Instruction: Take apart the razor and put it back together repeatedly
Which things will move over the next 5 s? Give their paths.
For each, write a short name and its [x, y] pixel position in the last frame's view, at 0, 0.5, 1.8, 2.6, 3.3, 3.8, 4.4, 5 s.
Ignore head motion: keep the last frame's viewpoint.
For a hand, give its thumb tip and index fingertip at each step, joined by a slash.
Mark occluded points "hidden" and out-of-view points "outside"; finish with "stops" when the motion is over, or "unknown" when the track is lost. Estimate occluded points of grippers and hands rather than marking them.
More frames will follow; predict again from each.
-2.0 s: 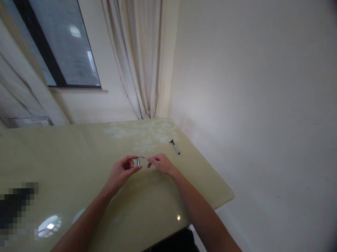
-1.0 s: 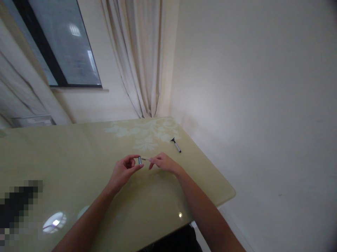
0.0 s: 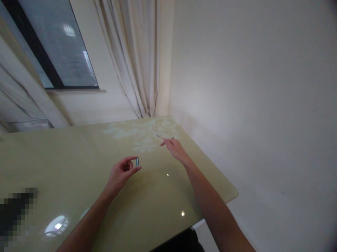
green and black razor cartridge: [137, 162] [155, 159] [166, 149] stops
white toothbrush with dark bristles: [164, 139] [185, 138] [184, 144] stops
left hand: [141, 167]/[139, 160] [156, 162]/[154, 157] [168, 151]/[166, 147] [156, 179]/[157, 182] [161, 188]/[161, 186] [161, 181]/[160, 182] [150, 165]/[156, 157] [165, 152]/[162, 149]
right hand: [165, 140]/[161, 147] [185, 139]/[182, 138] [186, 147]/[183, 144] [145, 190]/[139, 174] [146, 186]/[144, 175] [148, 181]/[151, 170] [175, 146]/[175, 144] [175, 146]/[175, 145]

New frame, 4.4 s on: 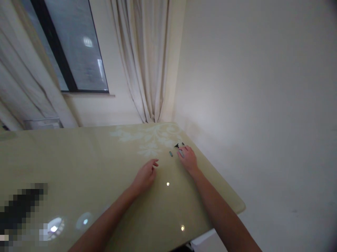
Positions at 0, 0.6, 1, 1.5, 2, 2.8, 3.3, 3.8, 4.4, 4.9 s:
black and silver razor handle: [181, 152] [181, 152] [180, 151] [171, 150] [133, 160] [133, 162] stops
green and black razor cartridge: [171, 154] [169, 154] [126, 164] [119, 165] [122, 162] stops
green and black razor cartridge: [176, 145] [177, 145] [176, 146] [166, 145] [130, 154] stops
white toothbrush with dark bristles: [184, 146] [184, 146] [184, 146] [184, 146] [184, 146] [189, 149] [154, 151] [142, 156] [143, 158] [143, 158]
left hand: [154, 170]/[159, 162] [169, 157]/[166, 154] [125, 166]/[123, 163] [119, 165]/[118, 161] [122, 163]/[120, 159] [121, 164]/[119, 158] [117, 159]/[115, 159] [115, 164]/[115, 166] [129, 166]/[123, 174] [132, 168]/[127, 176]
right hand: [179, 152]/[178, 150] [178, 152]/[178, 151] [179, 151]/[180, 149] [173, 153]/[171, 152] [133, 163]/[134, 161] [187, 148]/[189, 146] [153, 157]/[151, 153] [139, 163]/[139, 157] [157, 164]/[158, 164] [154, 168]/[155, 167]

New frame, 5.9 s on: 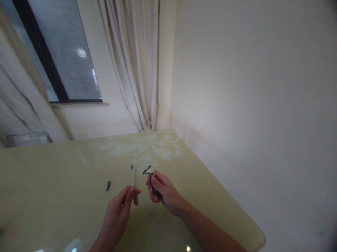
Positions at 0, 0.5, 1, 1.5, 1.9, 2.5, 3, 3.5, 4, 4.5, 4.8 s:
black and silver razor handle: [152, 181] [149, 195] [149, 196] [146, 195] [173, 167] [188, 162] [184, 162] [180, 163] [175, 165] [148, 185] [150, 187]
green and black razor cartridge: [108, 185] [108, 185] [108, 185] [108, 185] [108, 185] [108, 185] [108, 185] [108, 185] [105, 187] [136, 193] [136, 196]
green and black razor cartridge: [146, 169] [139, 189] [140, 192] [136, 193] [152, 180] [172, 163] [171, 166] stops
left hand: [136, 190]/[139, 196] [141, 196]/[144, 180] [142, 198]/[145, 183] [137, 198]/[140, 183] [156, 185]/[155, 172] [174, 168]/[171, 161] [172, 174]/[170, 162] [110, 188]/[108, 177] [111, 188]/[111, 183] [142, 197]/[139, 183] [145, 200]/[141, 187]
right hand: [152, 178]/[148, 185] [148, 186]/[147, 206] [146, 191]/[151, 205] [146, 192]/[151, 206] [175, 157]/[168, 167] [192, 154]/[183, 161] [186, 154]/[180, 162] [175, 167]/[175, 164] [172, 168]/[172, 166] [140, 187]/[139, 194] [140, 193]/[143, 196]

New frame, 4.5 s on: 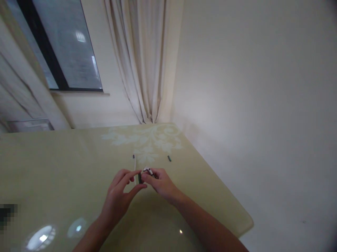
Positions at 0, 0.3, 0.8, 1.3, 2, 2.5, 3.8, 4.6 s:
black and silver razor handle: [151, 173] [153, 175] [153, 177] [156, 184] [152, 181] [152, 182] stops
left hand: [144, 184]/[141, 172] [146, 187]/[143, 175] [145, 191]/[144, 176] [140, 184]/[146, 190] [137, 183]/[141, 173] [139, 186]/[142, 174] [139, 187]/[141, 173] [140, 189]/[142, 176]
right hand: [143, 175]/[141, 181] [142, 180]/[145, 183] [143, 182]/[144, 186] [143, 188]/[145, 187] [145, 182]/[143, 187] [145, 183]/[143, 188] [145, 185]/[144, 189] [145, 186]/[143, 191]

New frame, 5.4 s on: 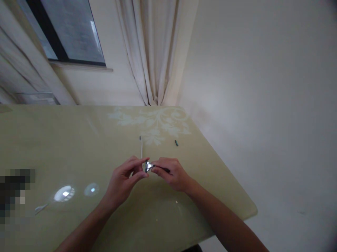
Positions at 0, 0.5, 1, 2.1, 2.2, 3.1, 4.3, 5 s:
black and silver razor handle: [159, 167] [159, 166] [159, 166] [186, 140] [185, 140] [186, 145] stops
green and black razor cartridge: [146, 167] [146, 167] [146, 166] [181, 135] stops
green and black razor cartridge: [176, 143] [176, 143] [176, 143] [176, 143] [176, 143] [176, 143] [153, 162] [153, 162]
white toothbrush with dark bristles: [142, 150] [142, 150] [142, 150] [140, 152] [138, 150] [199, 136] [163, 161] [165, 157]
left hand: [148, 171]/[150, 158] [146, 174]/[148, 159] [147, 172]/[148, 159] [138, 160]/[135, 169] [137, 160]/[133, 168] [172, 146]/[169, 139] [155, 167]/[152, 157] [153, 166]/[153, 156]
right hand: [152, 170]/[148, 171] [152, 170]/[148, 169] [152, 169]/[149, 170] [182, 140]/[183, 141] [182, 140]/[182, 141] [200, 130]/[194, 140] [154, 160]/[152, 167] [154, 160]/[156, 164]

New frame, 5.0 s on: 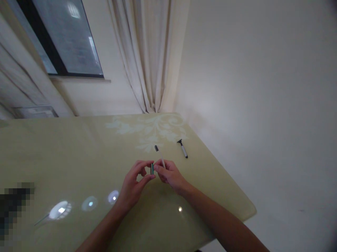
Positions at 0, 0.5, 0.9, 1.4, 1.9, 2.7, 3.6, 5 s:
green and black razor cartridge: [152, 169] [145, 165] [146, 166] [145, 166] [144, 164] [146, 164] stops
white toothbrush with dark bristles: [163, 163] [161, 163] [158, 167] [159, 164] [155, 169] [157, 167] [160, 163] [161, 162]
left hand: [153, 173]/[153, 163] [147, 168]/[145, 158] [148, 170]/[147, 160] [146, 168]/[145, 159] [146, 168]/[146, 159] [147, 166]/[147, 157] [149, 167]/[148, 158] [150, 168]/[149, 158]

